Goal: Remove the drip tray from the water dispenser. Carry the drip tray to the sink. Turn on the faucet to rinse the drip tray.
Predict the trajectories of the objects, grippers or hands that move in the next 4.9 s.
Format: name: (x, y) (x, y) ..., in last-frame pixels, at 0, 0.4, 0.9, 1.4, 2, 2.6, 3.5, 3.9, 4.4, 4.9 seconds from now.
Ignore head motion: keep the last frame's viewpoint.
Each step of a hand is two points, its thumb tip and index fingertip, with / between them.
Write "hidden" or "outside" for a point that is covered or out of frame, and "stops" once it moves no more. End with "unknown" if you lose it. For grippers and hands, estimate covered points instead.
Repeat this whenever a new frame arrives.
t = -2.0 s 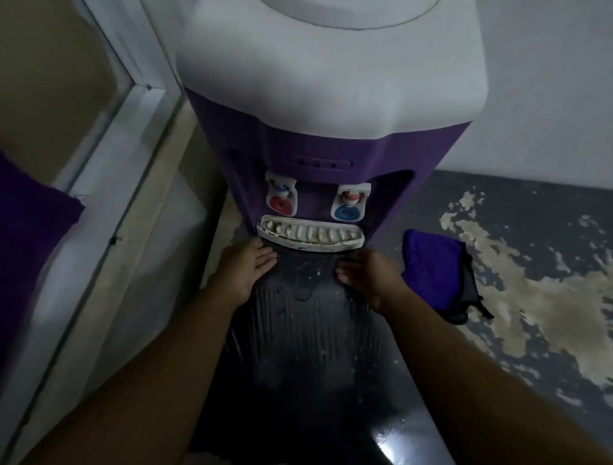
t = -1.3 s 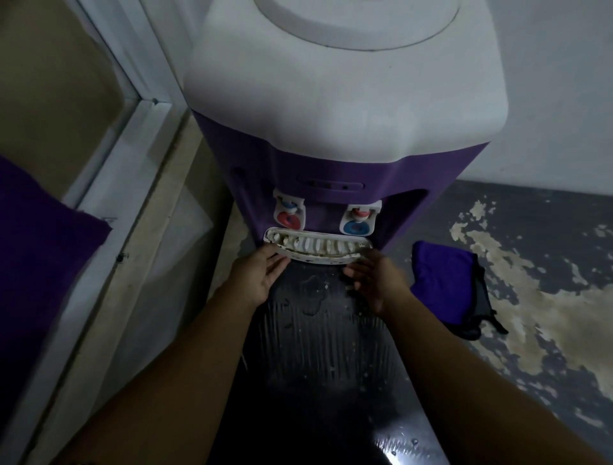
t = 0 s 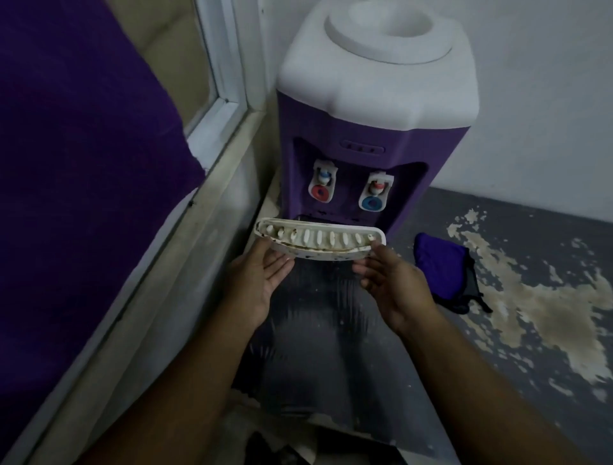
white slotted drip tray: (320, 239) (291, 281) outside hidden hidden hidden hidden hidden hidden hidden
left hand: (273, 235)/(281, 241) (225, 294)/(235, 288) outside unknown
right hand: (372, 243)/(360, 250) (360, 269)/(346, 279) (305, 383)/(294, 395) unknown

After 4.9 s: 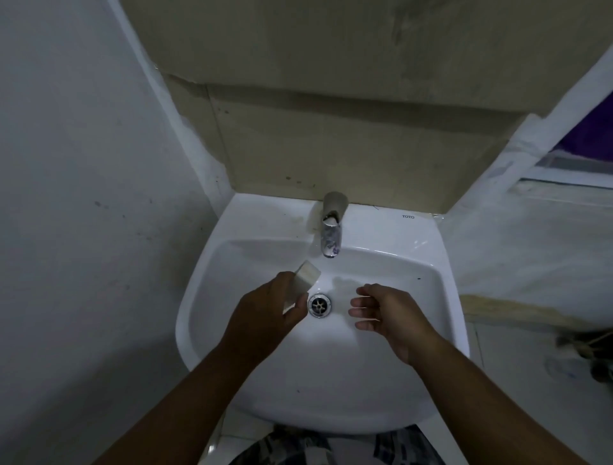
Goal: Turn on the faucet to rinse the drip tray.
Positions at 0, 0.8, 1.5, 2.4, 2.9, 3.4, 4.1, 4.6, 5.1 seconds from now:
white slotted drip tray: (301, 282) (327, 304) (359, 320) (346, 315) (339, 309) (322, 294) (309, 282) (315, 281) (324, 280)
left hand: (304, 295)/(293, 285) (296, 277)/(298, 283) (327, 293)/(334, 298) (312, 291)/(321, 291) (306, 285)/(316, 284) (291, 279)/(299, 278) (277, 283)/(282, 279) (282, 285)/(287, 281) (302, 278)/(304, 283)
right hand: (365, 287)/(356, 293) (346, 218)/(335, 227) (344, 191)/(337, 193) (319, 275)/(317, 285) (317, 278)/(323, 291) (319, 282)/(322, 288) (340, 292)/(339, 281) (346, 277)/(343, 276) (345, 273)/(360, 267)

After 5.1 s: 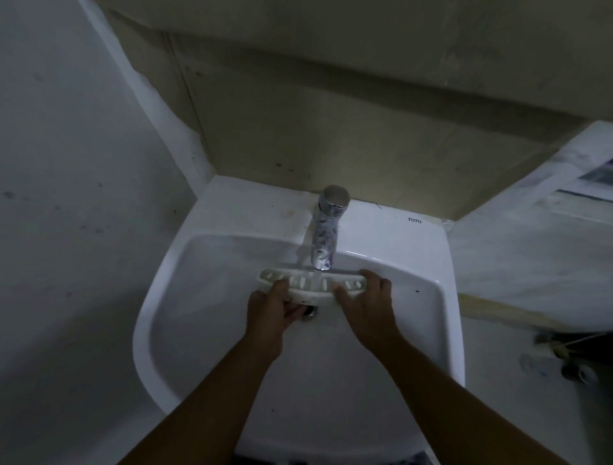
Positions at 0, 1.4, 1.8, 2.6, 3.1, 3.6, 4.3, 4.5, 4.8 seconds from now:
white slotted drip tray: (312, 286) (328, 312) (319, 320) (300, 288) (300, 289) (296, 309) (307, 303) (315, 305) (302, 305)
left hand: (287, 282)/(289, 287) (313, 273)/(305, 287) (290, 266)/(304, 284) (252, 268)/(266, 273) (267, 280)/(264, 283) (249, 290)/(272, 316) (305, 321)/(293, 285) (297, 351)/(303, 311) (277, 341)/(275, 289)
right hand: (336, 283)/(353, 274) (316, 319)/(302, 309) (306, 290)/(298, 305) (332, 304)/(318, 286) (352, 274)/(334, 282) (349, 285)/(337, 302) (326, 291)/(317, 283) (329, 273)/(313, 279) (326, 275)/(324, 280)

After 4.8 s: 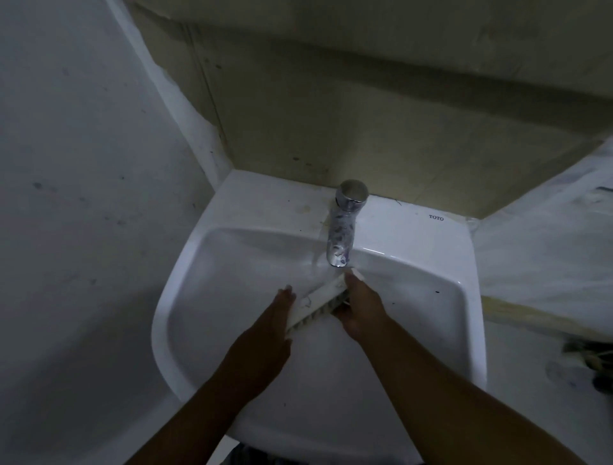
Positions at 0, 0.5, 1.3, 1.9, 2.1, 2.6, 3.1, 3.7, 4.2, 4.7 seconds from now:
left hand: (292, 337)/(291, 285) (301, 332)/(297, 293) (322, 320)/(304, 282) (318, 331)/(301, 289) (316, 330)/(298, 286) (318, 322)/(295, 289) (323, 325)/(306, 279) (322, 319)/(293, 298) (325, 318)/(300, 301) (323, 318)/(301, 295)
right hand: (343, 272)/(340, 277) (327, 282)/(333, 284) (335, 278)/(315, 289) (326, 280)/(313, 290) (325, 276)/(309, 290) (324, 286)/(324, 290) (324, 295)/(330, 285) (329, 289)/(331, 281) (327, 295)/(329, 290) (326, 290)/(332, 294)

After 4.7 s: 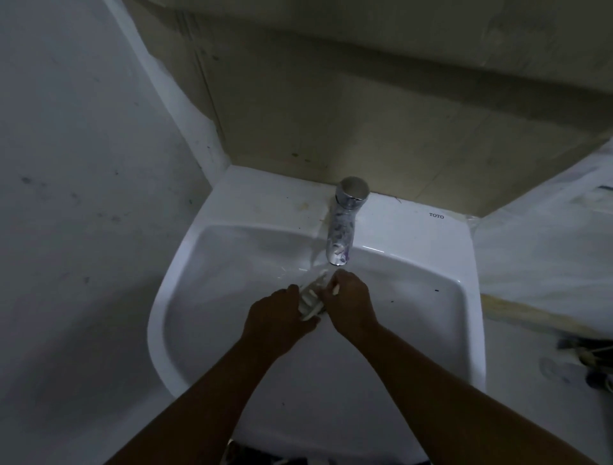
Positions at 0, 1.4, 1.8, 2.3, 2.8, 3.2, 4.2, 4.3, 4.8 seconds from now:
white slotted drip tray: (312, 297) (314, 285) (315, 285) (308, 291) (311, 295) (313, 300) (314, 299) (315, 300) (326, 291)
left hand: (322, 314)/(299, 292) (325, 305)/(304, 287) (324, 310)/(303, 278) (306, 317)/(284, 291) (319, 320)/(293, 305) (324, 317)/(291, 297) (318, 321)/(293, 301) (311, 328)/(296, 307) (312, 320)/(295, 297)
right hand: (324, 287)/(330, 290) (315, 288)/(313, 283) (317, 290)/(321, 281) (318, 288)/(319, 290) (304, 299)/(310, 303) (314, 298)/(320, 301) (317, 319)/(320, 310) (315, 323)/(320, 317) (312, 293)/(315, 299)

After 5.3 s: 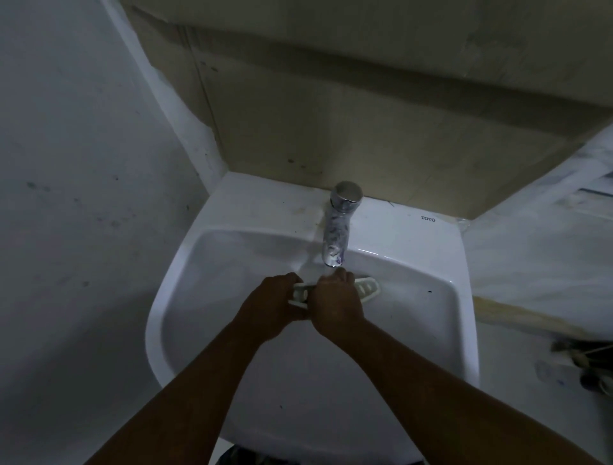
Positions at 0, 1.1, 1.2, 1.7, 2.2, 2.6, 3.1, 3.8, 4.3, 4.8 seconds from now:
white slotted drip tray: (330, 291) (335, 291) (336, 290) (350, 293) (349, 292) (355, 287) (339, 324) (298, 328) (303, 338) (292, 333)
left hand: (317, 318)/(302, 296) (303, 308)/(298, 295) (304, 310)/(298, 297) (304, 312)/(294, 297) (304, 311)/(296, 296) (312, 311)/(302, 291) (314, 291)/(315, 284) (289, 263)/(311, 303) (292, 274)/(310, 304) (294, 274)/(314, 311)
right hand: (320, 297)/(327, 289) (310, 297)/(313, 296) (310, 298)/(315, 296) (301, 283)/(306, 282) (303, 290)/(308, 293) (309, 285)/(305, 281) (313, 278)/(313, 280) (321, 293)/(319, 288) (316, 290)/(325, 287) (306, 288)/(311, 292)

